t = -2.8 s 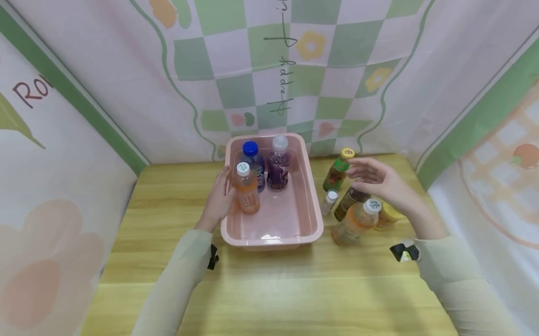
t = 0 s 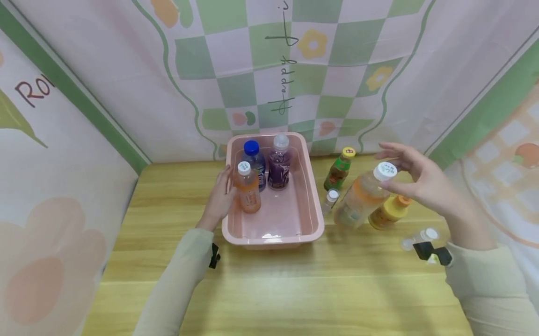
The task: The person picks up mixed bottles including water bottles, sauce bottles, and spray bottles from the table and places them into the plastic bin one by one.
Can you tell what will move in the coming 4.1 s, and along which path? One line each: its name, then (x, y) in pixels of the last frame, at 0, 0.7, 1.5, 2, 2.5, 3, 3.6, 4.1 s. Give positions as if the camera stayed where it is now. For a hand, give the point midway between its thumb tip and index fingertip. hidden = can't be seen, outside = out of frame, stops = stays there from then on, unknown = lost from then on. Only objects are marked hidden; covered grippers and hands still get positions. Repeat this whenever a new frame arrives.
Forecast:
orange drink bottle with white cap: (362, 198) (342, 170) (307, 163) (285, 158) (275, 172) (272, 181) (271, 187) (271, 186)
right hand: (391, 165) (375, 126) (319, 119) (302, 123) (284, 142) (280, 152) (278, 161) (279, 161)

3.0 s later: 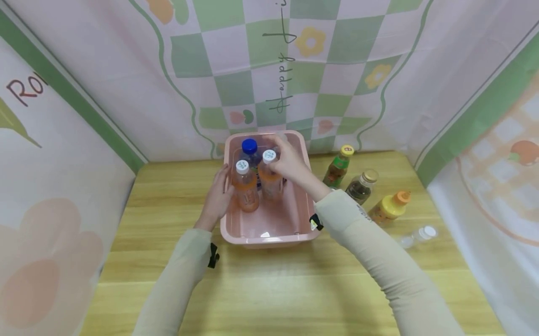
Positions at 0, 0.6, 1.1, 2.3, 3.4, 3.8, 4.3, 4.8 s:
amber bottle with gold cap: (359, 190) (359, 190) (359, 190) (359, 190) (359, 190) (359, 190) (359, 190) (350, 196)
right hand: (278, 150) (276, 160) (277, 160) (310, 150) (375, 152) (381, 159) (379, 167) (377, 170)

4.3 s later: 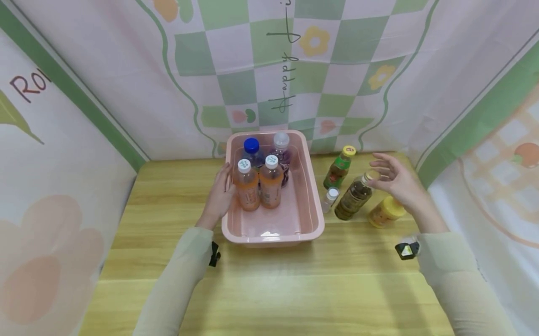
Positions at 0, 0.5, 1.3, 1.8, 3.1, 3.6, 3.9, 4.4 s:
amber bottle with gold cap: (356, 196) (356, 196) (357, 196) (358, 196) (373, 173) (358, 162) (341, 160) (310, 163)
right hand: (382, 167) (379, 171) (380, 171) (382, 171) (406, 136) (393, 121) (370, 119) (332, 123)

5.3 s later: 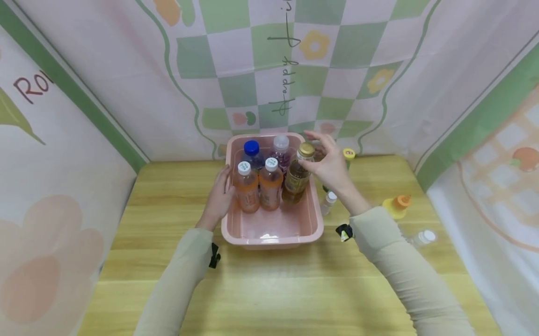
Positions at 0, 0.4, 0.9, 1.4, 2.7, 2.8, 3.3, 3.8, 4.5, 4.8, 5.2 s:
amber bottle with gold cap: (297, 175) (295, 181) (291, 186) stops
green-label sauce bottle with yellow cap: (344, 162) (344, 162) (344, 162) (344, 162) (344, 162) (344, 162) (344, 162) (344, 162) (344, 162) (344, 162) (339, 173)
right hand: (313, 146) (310, 154) (307, 161) (307, 164) (301, 166) (301, 166) (306, 162) (321, 143) (356, 144) (360, 149) (361, 151)

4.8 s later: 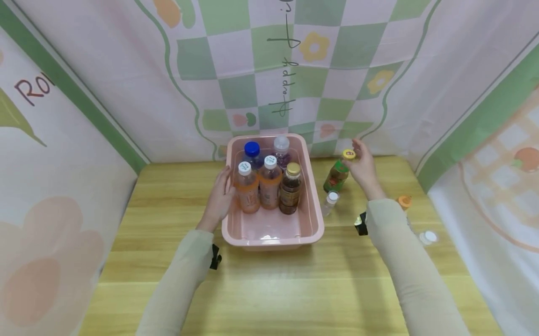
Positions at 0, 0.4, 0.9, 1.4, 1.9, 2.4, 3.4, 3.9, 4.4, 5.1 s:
green-label sauce bottle with yellow cap: (338, 173) (338, 173) (339, 176) (342, 178) (347, 171) (352, 160) (317, 165) (283, 183) (265, 199) (259, 208)
right hand: (361, 149) (361, 151) (363, 153) (366, 154) (374, 141) (386, 122) (341, 124) (292, 149) (269, 170) (264, 183)

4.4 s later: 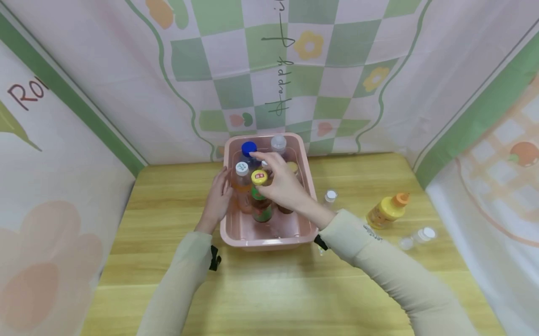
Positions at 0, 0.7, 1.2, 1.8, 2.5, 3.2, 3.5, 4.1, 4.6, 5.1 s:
green-label sauce bottle with yellow cap: (261, 199) (256, 208) (252, 211) stops
right hand: (265, 170) (261, 183) (257, 187) (253, 187) (252, 189) (262, 189) (285, 179) (347, 164) (393, 163) (415, 172)

